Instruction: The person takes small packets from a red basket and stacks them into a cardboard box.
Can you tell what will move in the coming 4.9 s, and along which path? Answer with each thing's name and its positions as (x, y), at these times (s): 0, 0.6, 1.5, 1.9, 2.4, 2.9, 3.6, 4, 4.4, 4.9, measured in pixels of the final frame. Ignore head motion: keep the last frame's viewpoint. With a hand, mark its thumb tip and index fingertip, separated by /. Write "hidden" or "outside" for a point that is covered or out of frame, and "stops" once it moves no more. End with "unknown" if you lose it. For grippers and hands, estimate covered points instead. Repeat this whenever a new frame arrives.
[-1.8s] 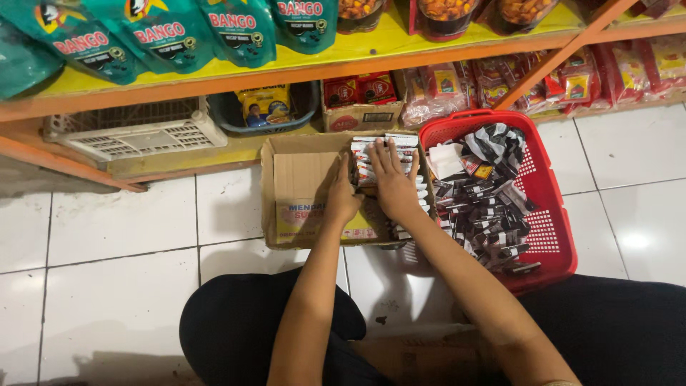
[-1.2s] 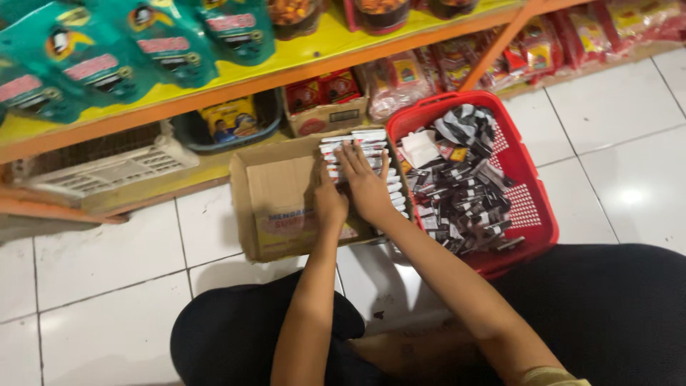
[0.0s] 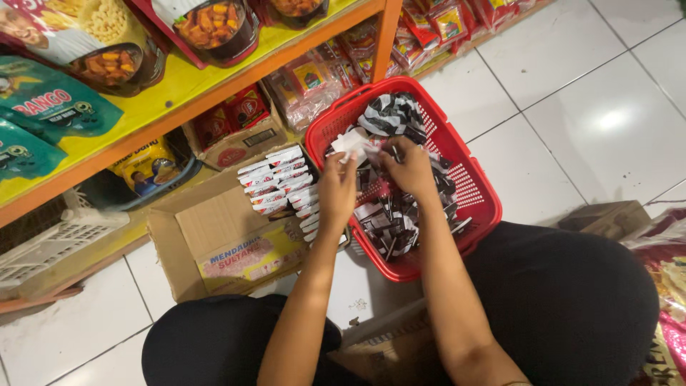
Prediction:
Superco biscuit packet: (347, 153) (335, 158) (241, 218) (207, 289) (165, 283) (202, 266) (266, 231) hidden hidden hidden
Superco biscuit packet: (384, 151) (392, 148) (285, 206) (250, 266) (257, 225) hidden hidden hidden hidden hidden
left hand: (354, 161)/(346, 157) (333, 159)/(326, 151) (245, 220)/(238, 197) (220, 290)/(205, 264) (165, 278)/(160, 260) (206, 268)/(197, 254) (254, 237)/(250, 231) (275, 223)/(254, 203) (368, 183)/(368, 162) (356, 170)/(358, 157)
right hand: (383, 154)/(386, 146) (388, 155)/(400, 145) (272, 232)/(281, 205) (248, 275)/(248, 245) (261, 233)/(255, 225) (237, 262)/(229, 220) (293, 204)/(293, 195) (401, 162)/(403, 156) (401, 205)/(416, 157) (405, 192)/(415, 176)

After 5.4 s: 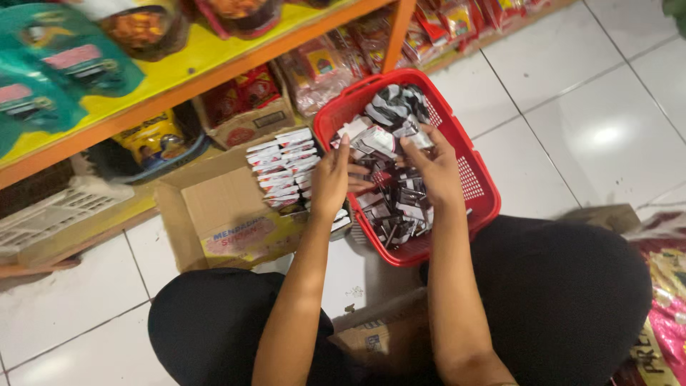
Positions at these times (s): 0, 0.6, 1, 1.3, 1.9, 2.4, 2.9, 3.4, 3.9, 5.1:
Superco biscuit packet: (413, 137) (304, 196) (265, 215) (253, 224) (249, 237) hidden hidden hidden hidden hidden
Superco biscuit packet: (377, 143) (277, 200) (201, 236) (169, 242) (240, 228) (280, 213) (279, 212) (279, 212) (279, 212) hidden
Superco biscuit packet: hidden hidden hidden hidden hidden hidden hidden hidden (379, 161) (203, 255)
left hand: (345, 142)/(356, 156) (270, 230)/(264, 184) (187, 242)/(171, 221) (153, 252)/(143, 238) (239, 237)/(230, 220) (280, 224)/(268, 194) (372, 184)/(369, 153) (379, 185)/(378, 156) (369, 183)/(363, 157) (203, 250)/(192, 221)
right hand: (403, 142)/(407, 131) (313, 205)/(316, 165) (282, 212)/(285, 179) (267, 225)/(261, 204) (272, 214)/(272, 181) (311, 168)/(313, 150) (395, 200)/(405, 169) (394, 204)/(398, 182) (372, 164)/(389, 146) (248, 233)/(239, 192)

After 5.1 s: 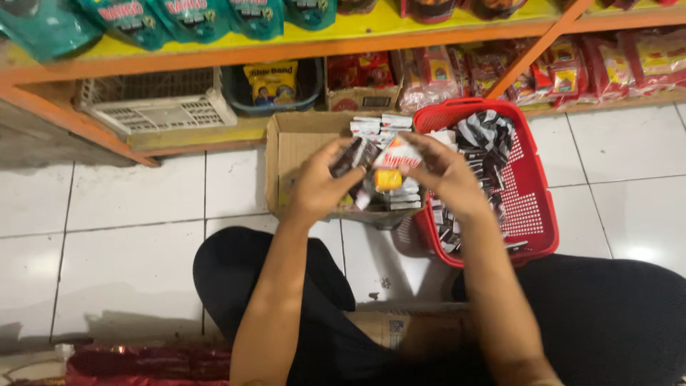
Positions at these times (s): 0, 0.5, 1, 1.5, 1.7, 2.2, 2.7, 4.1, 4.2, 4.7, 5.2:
Superco biscuit packet: (394, 163) (370, 192) (370, 200) (370, 200) hidden hidden hidden hidden hidden hidden hidden
Superco biscuit packet: hidden (331, 157) (369, 158) (394, 161) (375, 192) (367, 201) hidden hidden hidden hidden hidden
Superco biscuit packet: (350, 159) (305, 152) (337, 154) (336, 152) (339, 152) (366, 172) (408, 143) (371, 183) (369, 184) (372, 187) hidden
Superco biscuit packet: hidden hidden hidden (316, 141) (319, 142) (348, 154) (367, 198) (371, 200) stops
left hand: (362, 169)/(357, 144) (316, 155)/(308, 134) (349, 159)/(344, 139) (325, 141)/(320, 129) (329, 143)/(323, 128) (359, 155)/(355, 140) (363, 195)/(348, 180) (366, 212)/(348, 181) (362, 207)/(345, 179) (361, 192)/(349, 169) (410, 175)/(409, 143)
right hand: (403, 169)/(406, 134) (379, 201)/(371, 186) (400, 153)/(393, 155) (395, 170)/(401, 156) (376, 205)/(378, 192) (387, 173)/(389, 144) (403, 154)/(402, 146) (380, 187)/(370, 176) (383, 185)/(374, 174) (396, 177)/(382, 161) (468, 157)/(464, 135)

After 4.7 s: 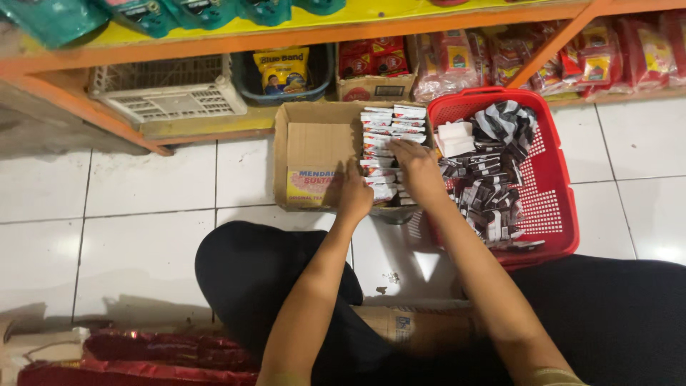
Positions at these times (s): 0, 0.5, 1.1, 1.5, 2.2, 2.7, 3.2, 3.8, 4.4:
Superco biscuit packet: hidden hidden hidden hidden (516, 136) (455, 127) (406, 153) (406, 133) (379, 131)
Superco biscuit packet: hidden hidden hidden hidden (478, 132) (408, 132) (358, 135) (333, 182) (309, 174)
Superco biscuit packet: hidden hidden hidden hidden hidden hidden (334, 132) (313, 149) (292, 166)
left hand: (367, 181)/(354, 157) (418, 164)/(416, 131) (485, 183)/(501, 140) (479, 185)/(493, 144) (451, 173)/(436, 137) (394, 130)/(402, 119) (361, 136)/(336, 112) (334, 171)/(306, 140) (372, 150)/(369, 137)
right hand: (403, 167)/(388, 150) (480, 146)/(476, 123) (477, 187)/(484, 173) (472, 184)/(482, 180) (516, 144)/(540, 136) (459, 141)/(468, 120) (411, 165)/(417, 146) (411, 148)/(412, 135) (394, 165)/(412, 126)

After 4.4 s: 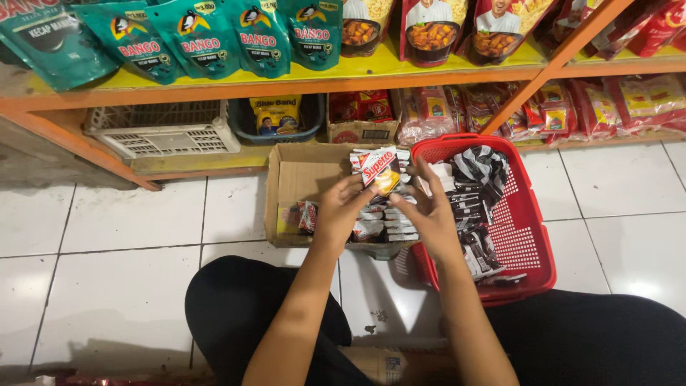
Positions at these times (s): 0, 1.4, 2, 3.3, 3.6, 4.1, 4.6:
Superco biscuit packet: (379, 172) (369, 192) (370, 196) hidden hidden hidden hidden
Superco biscuit packet: (308, 217) (308, 217) (308, 217) (358, 175) (365, 172) (392, 159) (389, 163)
left hand: (374, 189)/(370, 176) (368, 199)/(365, 195) (358, 203)/(352, 178) (343, 175)/(341, 162) (356, 167)/(347, 162) (359, 177)/(354, 170) (366, 188)/(365, 186)
right hand: (395, 202)/(410, 167) (379, 183)/(375, 170) (379, 191)/(368, 182) (379, 174)/(377, 153) (379, 171)/(378, 159) (393, 177)/(401, 151) (390, 173)/(397, 154)

